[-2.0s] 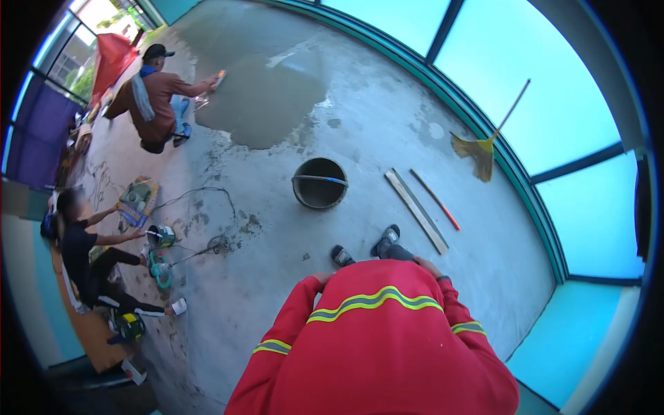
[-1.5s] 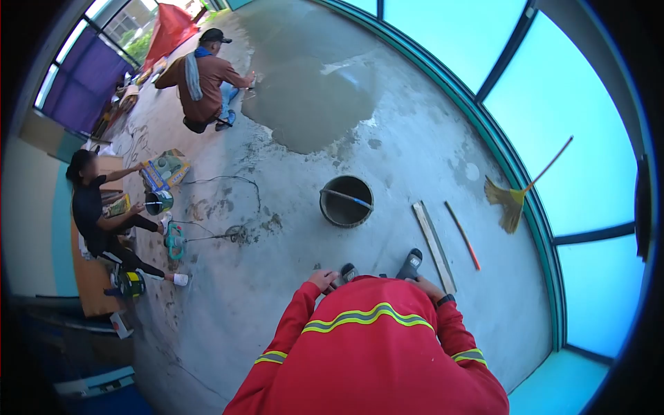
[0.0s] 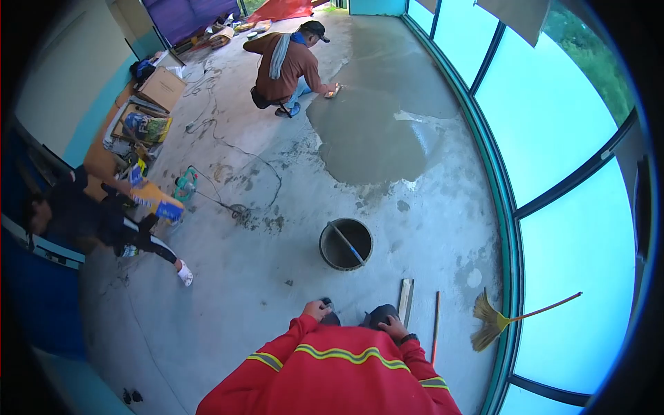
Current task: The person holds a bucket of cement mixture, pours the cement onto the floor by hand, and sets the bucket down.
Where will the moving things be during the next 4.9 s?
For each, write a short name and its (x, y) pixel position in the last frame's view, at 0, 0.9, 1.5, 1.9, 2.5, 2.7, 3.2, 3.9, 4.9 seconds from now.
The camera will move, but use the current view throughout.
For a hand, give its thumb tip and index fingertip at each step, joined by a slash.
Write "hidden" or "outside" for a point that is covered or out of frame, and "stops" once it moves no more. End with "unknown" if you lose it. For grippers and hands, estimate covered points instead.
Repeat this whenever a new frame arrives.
left hand: (332, 310)/(326, 310) (311, 246)/(318, 250) (315, 246)/(320, 250) (312, 242)/(311, 245) (312, 240)/(303, 234) stops
right hand: (378, 326)/(385, 316) (343, 243)/(345, 236) (346, 239)/(347, 231) (345, 239)/(346, 232) (343, 239)/(344, 232) (341, 241)/(341, 234) (340, 241)/(341, 235) (340, 241)/(340, 235) (341, 235)/(341, 235)

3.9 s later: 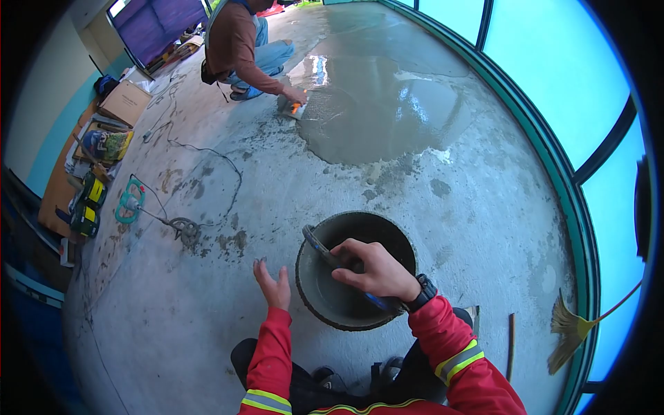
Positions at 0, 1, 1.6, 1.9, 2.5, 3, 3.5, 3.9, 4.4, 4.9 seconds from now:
black cement bucket: (356, 271) (315, 310) (319, 314) (314, 301) (339, 289) (347, 288) (354, 289) (366, 285) (368, 282) (376, 280)
left hand: (283, 269)/(263, 258) (287, 265)/(268, 257) (287, 271)/(284, 273) (283, 277)/(282, 278) (285, 274)/(281, 268) stops
right hand: (338, 273)/(337, 254) (339, 254)/(339, 255) (347, 261)/(341, 262) (346, 259)/(347, 266) (351, 255)/(346, 263) (351, 255)/(346, 263) (352, 257)/(349, 267) (352, 257)/(356, 269) stops

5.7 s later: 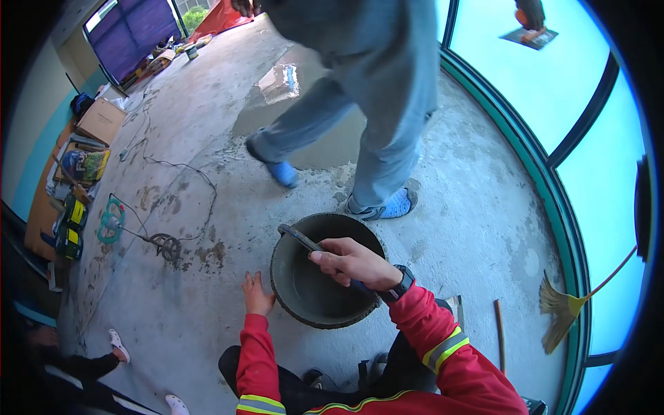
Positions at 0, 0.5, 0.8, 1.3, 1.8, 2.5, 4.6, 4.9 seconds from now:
left hand: (274, 295)/(258, 272) (275, 290)/(258, 272) (276, 289)/(260, 272) (246, 282)/(234, 272) (240, 277)/(226, 270) unknown

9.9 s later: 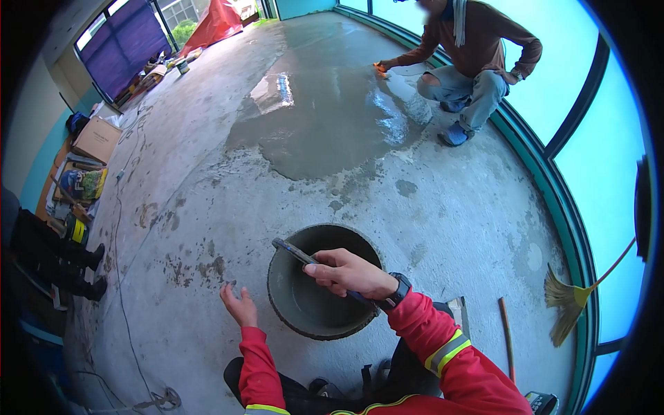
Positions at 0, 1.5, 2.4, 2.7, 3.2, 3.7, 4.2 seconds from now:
black cement bucket: (327, 282) (329, 279) (328, 279) (326, 280) (327, 280) (328, 281) (299, 302)

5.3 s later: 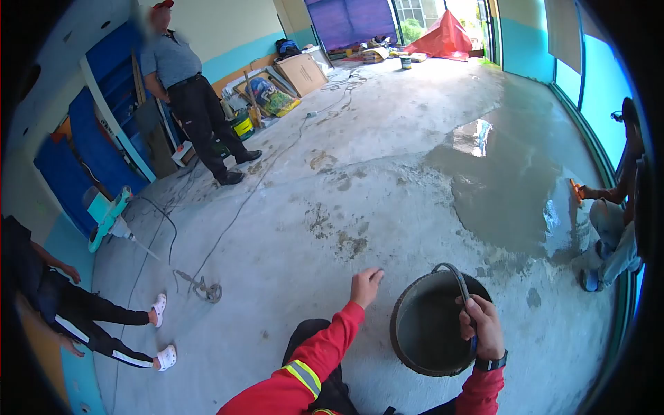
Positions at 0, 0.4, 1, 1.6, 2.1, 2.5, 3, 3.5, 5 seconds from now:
black cement bucket: (442, 323) (452, 325) (452, 328) (462, 325) (456, 331) (452, 332) (453, 331) (454, 334) (481, 327)
left hand: (381, 272)/(378, 271) (294, 263)/(328, 239) (322, 264)/(315, 261) (326, 351)/(324, 352) (323, 367)/(321, 366) (316, 382)/(314, 381) (313, 385)/(312, 384) (311, 386)/(310, 385) (326, 376)/(321, 363)
right hand: (470, 300)/(460, 304) (473, 299)/(463, 302) (472, 302)/(462, 305) (474, 300)/(468, 310) (478, 301)/(468, 305) (478, 303)/(468, 306) (479, 303)/(469, 306) (480, 303)/(469, 306) (484, 300)/(478, 312)

